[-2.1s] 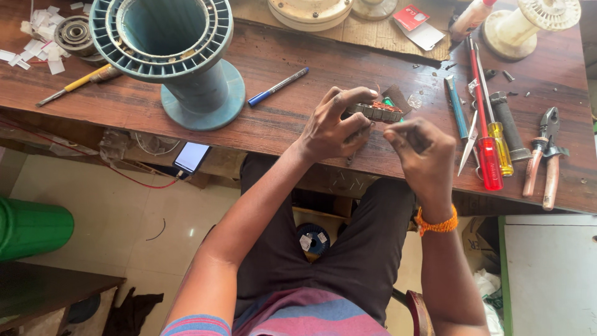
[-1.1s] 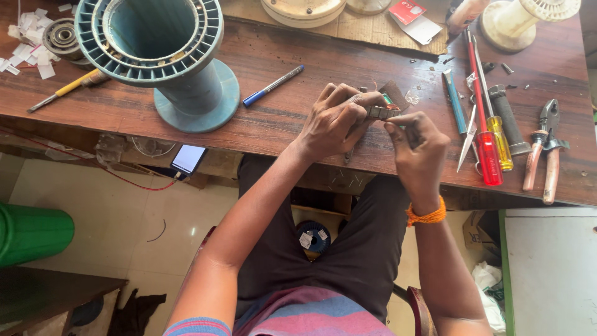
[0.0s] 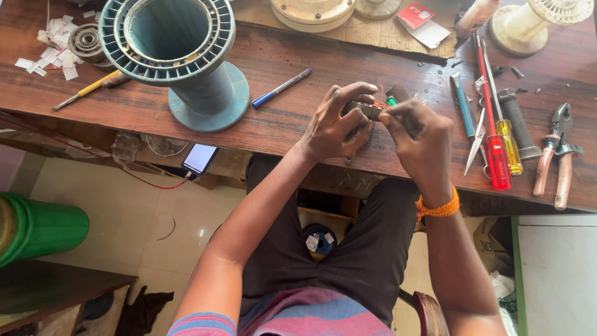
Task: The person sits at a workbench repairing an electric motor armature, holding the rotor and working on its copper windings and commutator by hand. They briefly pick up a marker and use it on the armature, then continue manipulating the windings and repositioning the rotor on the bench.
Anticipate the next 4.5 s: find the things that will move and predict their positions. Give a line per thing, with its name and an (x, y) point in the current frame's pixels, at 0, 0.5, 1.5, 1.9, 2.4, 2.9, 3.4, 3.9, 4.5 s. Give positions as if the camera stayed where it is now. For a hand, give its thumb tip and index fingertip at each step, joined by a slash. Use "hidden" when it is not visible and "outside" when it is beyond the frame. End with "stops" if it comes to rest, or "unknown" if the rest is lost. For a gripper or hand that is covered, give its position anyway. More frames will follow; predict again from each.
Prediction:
motor armature with copper windings: (371, 111) (373, 112) (386, 115) (381, 114) (371, 112) (381, 114) (384, 116) (382, 115) (374, 113)
left hand: (370, 125)/(360, 125) (369, 125)/(361, 122) (378, 133)/(380, 125) (372, 126)/(364, 125) (369, 122)/(361, 119) (377, 126)/(366, 122) (379, 125)/(366, 120) (373, 128)/(365, 128) (369, 124)/(363, 118)
right hand: (384, 116)/(388, 115) (380, 100)/(383, 101) (380, 139)/(381, 136) (387, 134)/(390, 129) (377, 97)/(379, 94) (397, 101)/(399, 100) (388, 138)/(392, 134) (386, 141)/(389, 140) (380, 96)/(385, 94)

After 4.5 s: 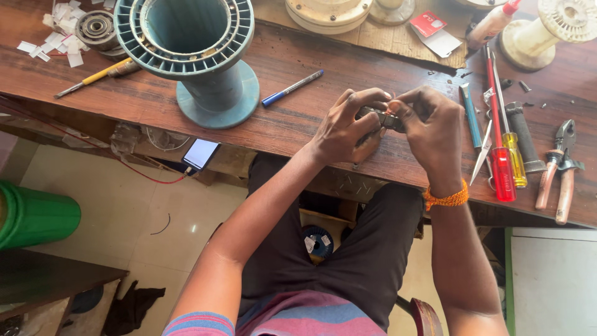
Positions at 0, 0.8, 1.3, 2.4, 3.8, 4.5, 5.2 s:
left hand: (380, 130)/(374, 124) (387, 137)/(386, 132) (381, 133)/(372, 132) (388, 133)/(377, 126) (377, 132)/(372, 129) (381, 132)/(377, 133) (393, 143)/(398, 131)
right hand: (392, 103)/(397, 102) (393, 147)/(394, 144) (397, 135)/(402, 134) (404, 139)/(407, 138) (389, 108)/(394, 107) (409, 130)/(416, 132) (396, 143)/(396, 145)

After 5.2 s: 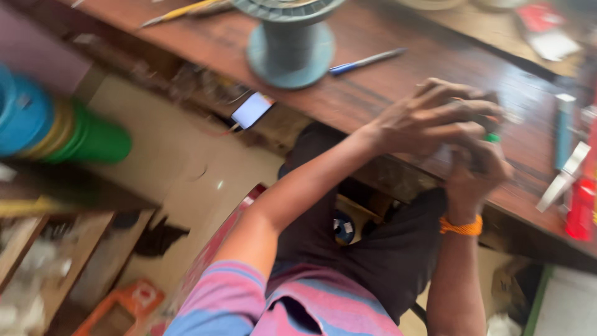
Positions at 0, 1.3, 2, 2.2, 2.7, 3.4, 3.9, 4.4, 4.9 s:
motor armature with copper windings: (471, 114) (456, 112) (456, 112) (456, 112) (468, 122) (464, 109) stops
left hand: (462, 143)/(474, 131) (278, 118)/(268, 105) (296, 153)/(299, 148) (346, 176)/(366, 169) (439, 105)/(483, 90) (437, 128)/(466, 130) (449, 125)/(450, 120) (459, 120)/(450, 114) (466, 130)/(483, 108)
right hand: (461, 145)/(460, 147) (465, 161)/(467, 164) (462, 161)/(459, 165) (446, 160)/(451, 161) (446, 151)/(448, 149) (446, 147)/(451, 148) (480, 144)/(482, 143) (499, 84)/(501, 81) (510, 102)/(513, 100)

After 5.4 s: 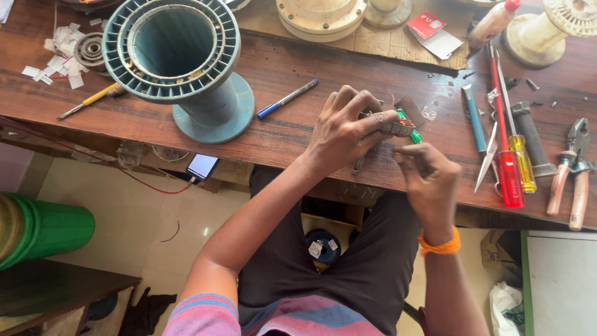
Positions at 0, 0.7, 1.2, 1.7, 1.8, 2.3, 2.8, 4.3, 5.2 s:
left hand: (389, 139)/(398, 115) (377, 139)/(374, 133) (378, 134)/(373, 132) (390, 139)/(394, 116) (388, 138)/(394, 112) (382, 141)/(392, 134) (380, 140)/(375, 135) (383, 146)/(388, 143) (380, 137)/(374, 136)
right hand: (399, 154)/(400, 149) (397, 149)/(399, 146) (393, 108)/(396, 107) (415, 120)/(418, 116) (417, 128)/(419, 124) (389, 149)/(390, 140) (403, 145)/(406, 141) (394, 157)/(395, 152) (400, 111)/(399, 108)

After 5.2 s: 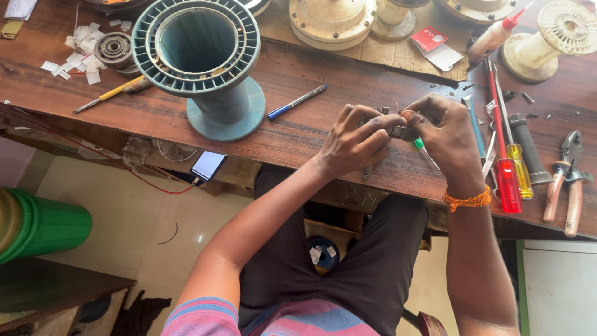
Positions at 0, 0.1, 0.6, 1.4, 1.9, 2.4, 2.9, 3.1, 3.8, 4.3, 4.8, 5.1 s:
left hand: (386, 140)/(381, 139) (391, 143)/(383, 139) (392, 142)/(377, 135) (389, 144)/(379, 139) (388, 145)/(381, 139) (391, 141)/(379, 135) (390, 150)/(401, 147) (389, 148)/(387, 147) (385, 146)/(378, 142) (393, 142)/(380, 135) (389, 150)/(400, 145) (388, 146)/(380, 144)
right hand: (406, 116)/(405, 114) (408, 117)/(409, 115) (406, 147)/(409, 146) (403, 145)/(408, 145) (402, 113)/(406, 113) (425, 141)/(426, 138) (389, 171)/(391, 169) (397, 165)/(399, 163) (409, 117)/(411, 114) (404, 158)/(408, 157) (386, 168)/(389, 168) (405, 159)/(408, 157)

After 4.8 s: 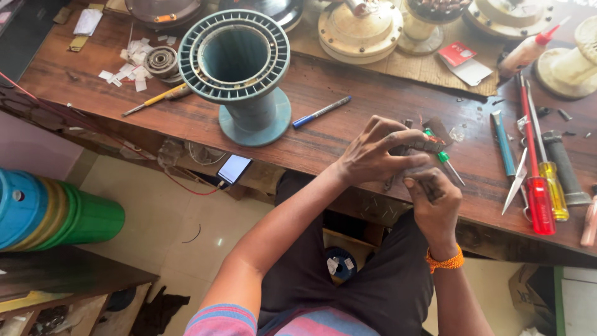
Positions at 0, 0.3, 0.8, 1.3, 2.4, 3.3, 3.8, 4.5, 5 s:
motor armature with copper windings: (420, 142) (419, 143) (411, 143) (420, 145) (405, 142) (418, 145) stops
left hand: (411, 162)/(423, 157) (410, 158)/(402, 156) (407, 159)/(399, 152) (411, 155)/(402, 149) (406, 156)/(397, 150) (410, 153)/(400, 148) (409, 159)/(403, 158) (414, 160)/(402, 154) (411, 153)/(399, 152)
right hand: (408, 180)/(411, 180) (428, 172)/(431, 170) (424, 123)/(424, 121) (453, 150)/(457, 146) (420, 136)/(423, 133) (420, 165)/(423, 164) (417, 175)/(420, 174) (430, 128)/(431, 127) (432, 166)/(432, 164)

